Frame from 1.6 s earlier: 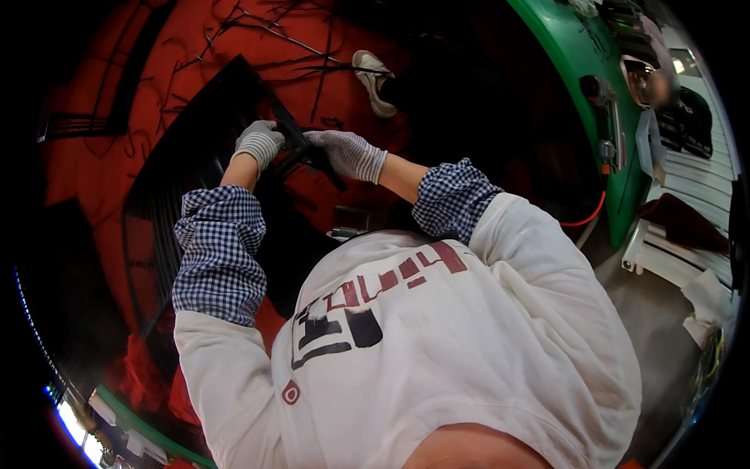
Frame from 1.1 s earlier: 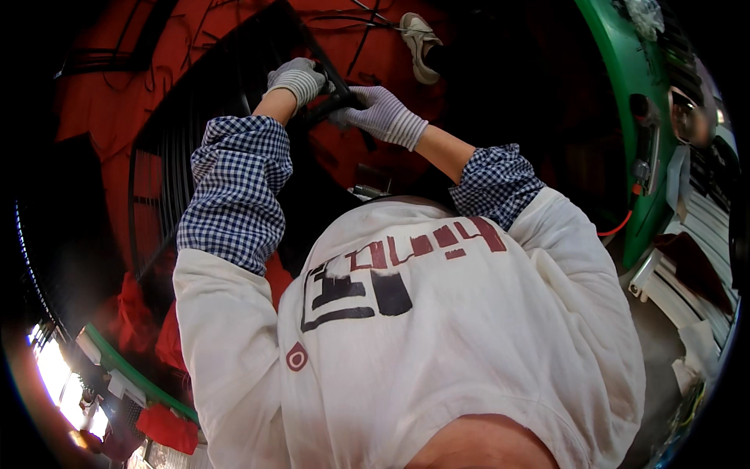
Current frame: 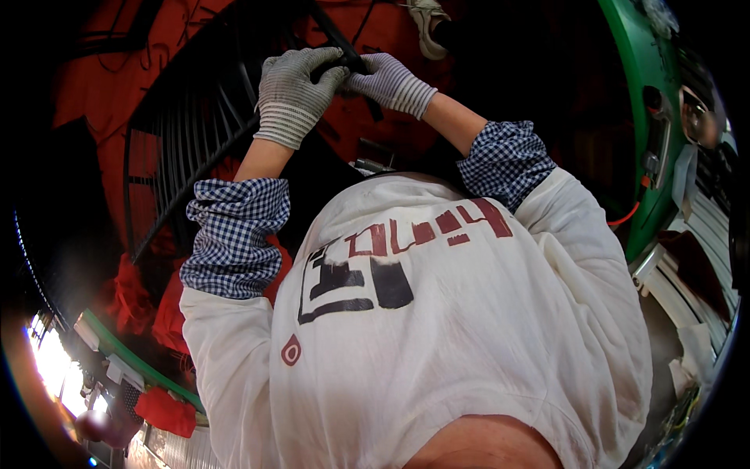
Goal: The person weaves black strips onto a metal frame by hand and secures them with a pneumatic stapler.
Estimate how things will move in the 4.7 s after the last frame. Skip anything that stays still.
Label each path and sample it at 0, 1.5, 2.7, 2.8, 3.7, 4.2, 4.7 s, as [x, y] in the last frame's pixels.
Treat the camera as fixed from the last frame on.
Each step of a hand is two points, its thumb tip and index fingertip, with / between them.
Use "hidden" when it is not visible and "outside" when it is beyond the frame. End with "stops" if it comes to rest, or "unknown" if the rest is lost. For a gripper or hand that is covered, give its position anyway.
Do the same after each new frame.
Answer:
left hand: [340, 73]/[336, 58] [341, 75]/[340, 67] [343, 75]/[337, 57] [342, 79]/[339, 59] [316, 53]/[314, 48] [322, 53]/[310, 42] [329, 41]/[316, 47]
right hand: [335, 80]/[333, 80] [356, 110]/[357, 85] [354, 113]/[351, 104] [353, 111]/[351, 108] [385, 0]/[377, 9] [337, 75]/[346, 60] [332, 73]/[336, 54]

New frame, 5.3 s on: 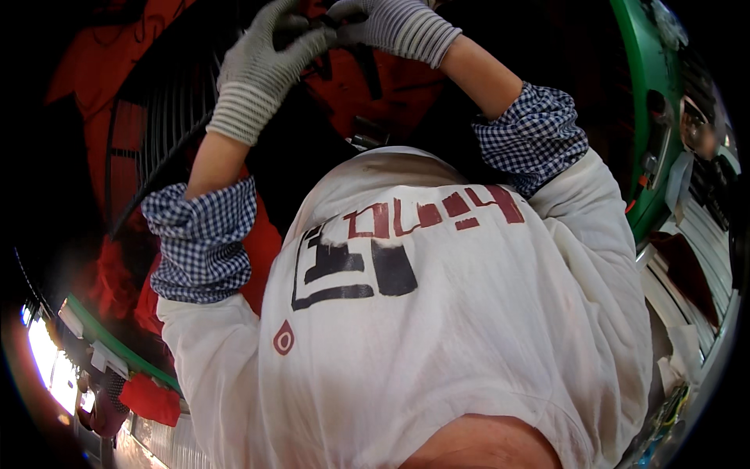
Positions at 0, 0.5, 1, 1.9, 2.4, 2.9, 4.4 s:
black metal frame with woven strips: [197, 82] [208, 73] [210, 68] [207, 75] [206, 76] [218, 94] [214, 92]
long black weaving strip: hidden hidden [187, 85] hidden hidden [220, 78] [219, 72]
right hand: [335, 36]/[331, 17] [324, 18]/[322, 19] [313, 13]/[321, 21] [307, 12]/[320, 11] [314, 0]/[328, 1] [352, 86]/[349, 67] [339, 105]/[351, 58]

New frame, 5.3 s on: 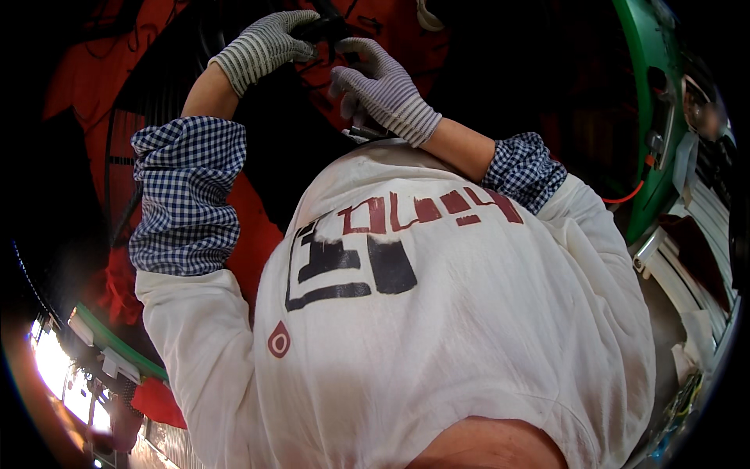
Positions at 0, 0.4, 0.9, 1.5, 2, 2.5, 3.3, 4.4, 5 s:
black metal frame with woven strips: [187, 84] [188, 82] [196, 64] [186, 46] [188, 38] [186, 41] [190, 36] [210, 27] [219, 35]
long black weaving strip: hidden hidden hidden hidden hidden hidden hidden outside [257, 23]
left hand: [300, 50]/[300, 18] [312, 53]/[312, 17] [305, 30]/[305, 4] [305, 20]/outside [328, 12]/[307, 3] [319, 15]/[302, 0] [319, 14]/[300, 4] [298, 34]/[292, 10] outside
right hand: [331, 72]/[338, 49] [325, 59]/[325, 61] [327, 48]/[326, 55] [313, 32]/[316, 58] unknown

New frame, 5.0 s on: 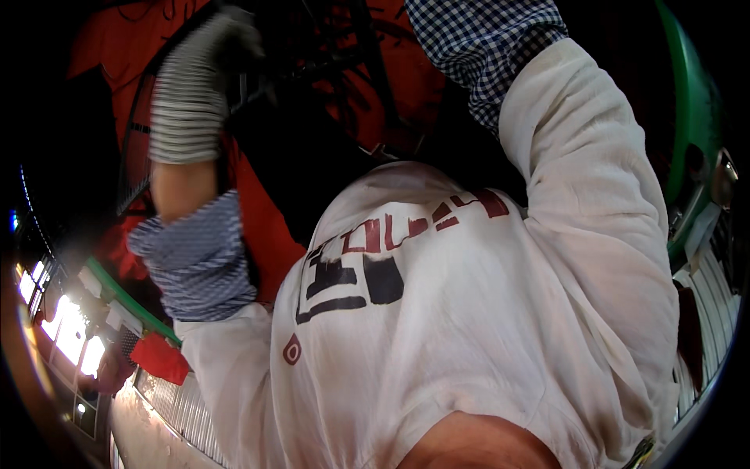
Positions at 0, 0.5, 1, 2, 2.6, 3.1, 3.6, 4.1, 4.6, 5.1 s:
black metal frame with woven strips: [244, 59] [243, 49] [246, 41] [231, 43] [250, 72] [247, 62] [258, 61] [273, 73] [279, 60] [231, 24]
long black weaving strip: [275, 80] [139, 109] [138, 123] [138, 157] hidden hidden hidden hidden hidden hidden
left hand: [234, 18]/[252, 26] [54, 129]/[84, 75] [39, 260]/[34, 212] [249, 60]/[244, 39] [312, 106]/[318, 93] [351, 139]/[351, 125] [360, 145]/[364, 138] [349, 117]/[348, 116] [216, 18]/[223, 4] [153, 20]/outside

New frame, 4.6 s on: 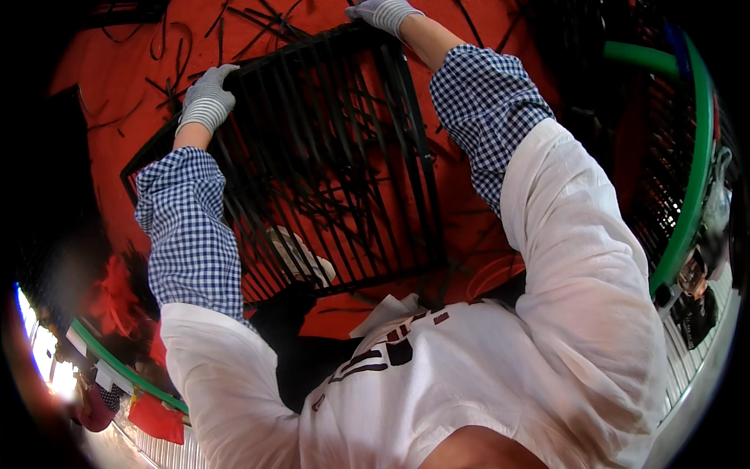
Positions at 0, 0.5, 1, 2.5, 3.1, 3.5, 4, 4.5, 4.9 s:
black metal frame with woven strips: [299, 164] [266, 159] [230, 291] [314, 330] [294, 231] [286, 211] [284, 215] [281, 189] [279, 178]
long black weaving strip: hidden hidden hidden [416, 371] [408, 272] [408, 272] [408, 272] hidden hidden
left hand: [224, 94]/[233, 70] [140, 119]/[152, 81] [210, 291]/[207, 287] [343, 324]/[329, 323] [356, 250]/[347, 240] [348, 237]/[341, 221] [340, 239]/[329, 223] [334, 135]/[327, 110] [345, 125]/[342, 107]
right hand: [345, 17]/[353, 11] outside [418, 273]/[428, 260] [400, 325]/[400, 323] [408, 237]/[404, 233] [395, 213]/[395, 207] [392, 210]/[391, 203] [398, 216]/[394, 209] [386, 209]/[388, 202]

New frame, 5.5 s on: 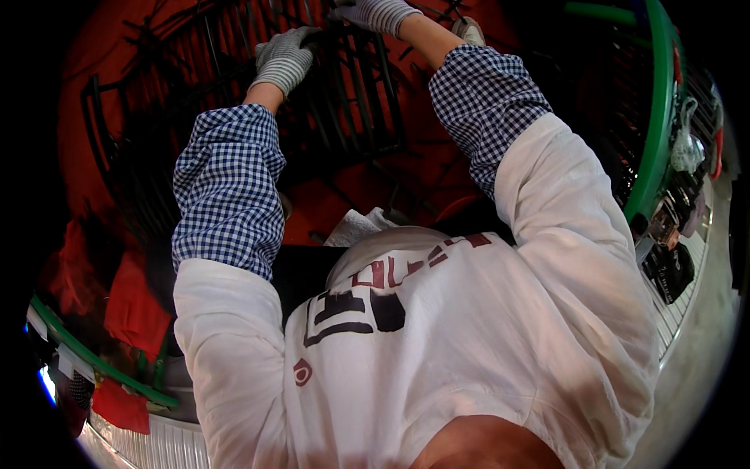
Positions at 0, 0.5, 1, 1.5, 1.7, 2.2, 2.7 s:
black metal frame with woven strips: [240, 94] [240, 91] [239, 92] [232, 95] [226, 90] [215, 112] [218, 112]
left hand: [313, 42]/[314, 32] [313, 44]/[311, 33] [310, 43]/[307, 32] [312, 42]/[313, 23] [317, 45]/[316, 26] [330, 44]/[329, 32] [344, 47]/[341, 38]
right hand: [333, 11]/[338, 4] [329, 13]/[338, 10] [328, 12]/[339, 14] [321, 16]/[331, 15] [319, 13]/[328, 14] [333, 20]/[342, 21] outside

